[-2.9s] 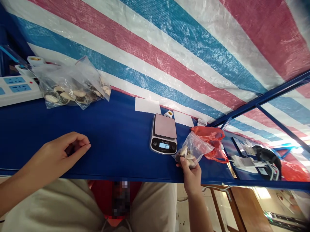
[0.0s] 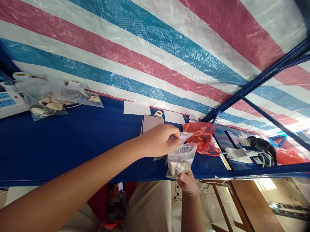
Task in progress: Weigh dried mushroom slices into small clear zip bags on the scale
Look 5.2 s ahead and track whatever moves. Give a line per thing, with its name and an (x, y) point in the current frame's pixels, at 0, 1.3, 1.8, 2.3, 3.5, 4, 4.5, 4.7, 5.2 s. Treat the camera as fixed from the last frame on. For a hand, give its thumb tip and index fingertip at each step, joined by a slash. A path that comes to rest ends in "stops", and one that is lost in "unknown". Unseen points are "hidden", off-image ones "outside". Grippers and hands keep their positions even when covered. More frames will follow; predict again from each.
clear zip bag: hidden (182, 159) (195, 169) (232, 179) (224, 167) (218, 176) (202, 162) (199, 150) (195, 148)
clear zip bag: (178, 139) (187, 142) (202, 153) (234, 170) (228, 165) hidden hidden hidden hidden
red plastic bag: (201, 138) (201, 138) (201, 138) (203, 137) (193, 160) (186, 162) (182, 165) (182, 162) (184, 161)
left hand: (181, 141)/(175, 146) (184, 147)/(177, 146) (205, 155)/(195, 155) (197, 142)/(195, 143) (194, 139)/(195, 137) (196, 129)/(203, 129) (195, 134)/(198, 133) (192, 143)/(204, 135) (189, 141)/(194, 140)

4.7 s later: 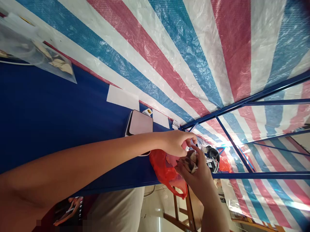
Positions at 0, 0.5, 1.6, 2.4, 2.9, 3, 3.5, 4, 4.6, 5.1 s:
clear zip bag: (186, 160) (181, 156) (177, 150) (175, 151) (173, 152) (173, 152) (174, 151) (176, 148) (173, 150) (180, 142)
red plastic bag: (167, 169) (166, 167) (166, 164) (167, 160) (167, 161) (167, 160) (166, 158) (168, 158) (167, 157) (170, 151)
left hand: (185, 153)/(196, 148) (179, 150)/(184, 150) (178, 139)/(181, 145) (172, 142)/(169, 145) (172, 142)/(171, 145) (171, 142)/(170, 145) (173, 142)/(171, 145) (174, 141)/(173, 144) (175, 140)/(178, 142) (181, 129)/(186, 126)
right hand: (181, 162)/(190, 147) (174, 159)/(179, 153) (172, 158)/(173, 147) (174, 157)/(174, 147) (177, 146)/(175, 140) (177, 144)/(175, 140) (183, 142)/(180, 141) (190, 136)/(184, 136) (177, 142)/(175, 141) (189, 137)/(185, 135)

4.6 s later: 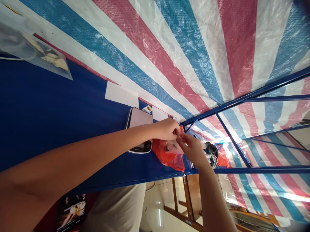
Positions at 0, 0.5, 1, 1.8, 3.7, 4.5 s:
clear zip bag: (173, 147) (180, 139) (183, 135) (203, 138) (52, 134) (35, 142)
red plastic bag: (168, 155) (169, 149) (170, 148) (170, 144) (173, 147) (173, 147)
left hand: (175, 138)/(179, 139) (181, 126)/(186, 123) (181, 126)/(186, 121) (181, 123)/(183, 118) (14, 138)/(28, 115) (17, 165)/(16, 125)
right hand: (177, 139)/(176, 138) (189, 134)/(186, 132) (194, 126)/(192, 125) (218, 131)/(219, 128) (131, 109)/(136, 94) (47, 151)/(54, 122)

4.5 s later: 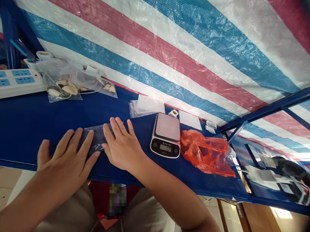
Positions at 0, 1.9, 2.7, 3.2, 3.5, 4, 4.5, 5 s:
clear zip bag: (97, 137) (104, 136) (103, 114) stops
clear zip bag: (138, 108) (139, 109) (117, 149) (104, 157) (107, 145) (104, 146) (104, 149) (104, 158)
clear zip bag: hidden hidden (140, 116) (140, 116) (140, 116) (140, 116) (140, 116) (154, 119)
left hand: (90, 151)/(91, 127) (80, 154)/(88, 132) (86, 155)/(91, 142) (101, 142)/(104, 130) (110, 169)/(115, 146) (102, 176)/(106, 151) (92, 186)/(95, 160) (70, 192)/(84, 175)
right hand: (102, 144)/(107, 125) (145, 117)/(141, 113) (94, 164)/(101, 161) (117, 146)/(113, 134) (123, 138)/(130, 126) (104, 150)/(117, 129) (112, 143)/(120, 126) (152, 126)/(147, 123)

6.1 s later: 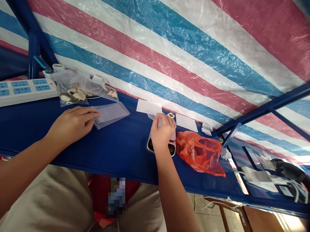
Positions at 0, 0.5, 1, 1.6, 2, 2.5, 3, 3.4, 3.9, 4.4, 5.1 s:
clear zip bag: (110, 113) (131, 111) (139, 110) stops
clear zip bag: (109, 115) (131, 112) (138, 111) stops
clear zip bag: (157, 119) (154, 119) (131, 120) (115, 140) (115, 138) (113, 139) (116, 139) (111, 139) (112, 139) (118, 139) (133, 106)
left hand: (93, 117)/(100, 116) (124, 113)/(122, 112) (104, 127)/(105, 122) (109, 141)/(117, 134) (106, 144)/(114, 130) (103, 146)/(110, 129) (96, 149)/(105, 130) (97, 149)/(106, 131) (96, 146)/(102, 128) (102, 133)/(93, 124) (126, 95)/(120, 93)
right hand: (159, 116)/(155, 116) (157, 117)/(153, 116) (127, 128)/(124, 130) (130, 130)/(123, 129) (120, 131)/(117, 121) (114, 141)/(126, 127) (99, 144)/(108, 126) (106, 142)/(116, 126) (119, 132)/(130, 120) (146, 118)/(145, 114) (177, 114)/(173, 113)

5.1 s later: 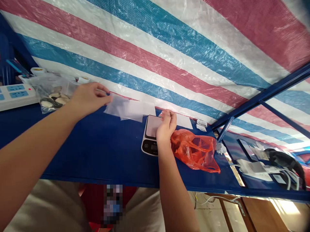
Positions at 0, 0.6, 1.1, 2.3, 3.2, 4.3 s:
clear zip bag: (122, 107) (138, 107) stops
red plastic bag: (194, 150) (194, 150) (194, 150) (194, 150) (194, 150) (186, 141)
zip bag of mushroom slices: (94, 95) (94, 95) (94, 95) hidden (124, 115) (271, 208)
zip bag of mushroom slices: (53, 98) (53, 98) (53, 98) hidden (67, 140) (67, 140)
left hand: (113, 96)/(107, 94) (116, 101)/(107, 107) (71, 117)/(60, 128) unknown
right hand: (169, 113)/(165, 112) (169, 113)/(164, 113) (159, 114)/(155, 120) (155, 114)/(152, 120) (130, 136)/(135, 127) (283, 220)/(269, 202)

